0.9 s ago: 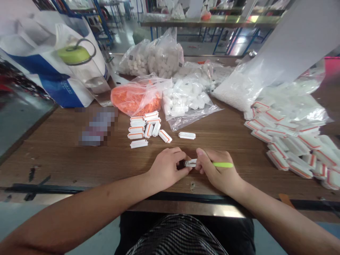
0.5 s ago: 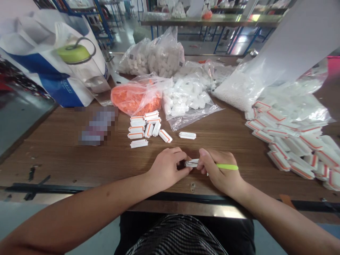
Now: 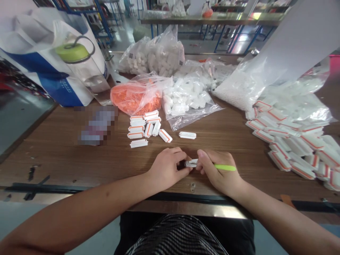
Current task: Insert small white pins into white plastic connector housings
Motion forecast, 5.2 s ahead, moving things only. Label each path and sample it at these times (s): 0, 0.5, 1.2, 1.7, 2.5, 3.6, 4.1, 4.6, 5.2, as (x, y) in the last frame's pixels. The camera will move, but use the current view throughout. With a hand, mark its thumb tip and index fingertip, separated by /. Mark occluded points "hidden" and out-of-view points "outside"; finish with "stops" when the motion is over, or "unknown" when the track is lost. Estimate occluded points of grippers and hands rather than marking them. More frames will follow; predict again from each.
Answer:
green-handled tweezers: (218, 166) (225, 168) (223, 168) (226, 167) (224, 165) (224, 164) (223, 163) (226, 162) (227, 165)
right hand: (200, 153)/(200, 171) (204, 151)/(202, 170) (203, 152)/(202, 171) (206, 151)/(204, 170) (204, 150)/(203, 170) (205, 149)/(204, 168) (204, 148)/(203, 168) (207, 147)/(205, 168) (207, 148)/(205, 169)

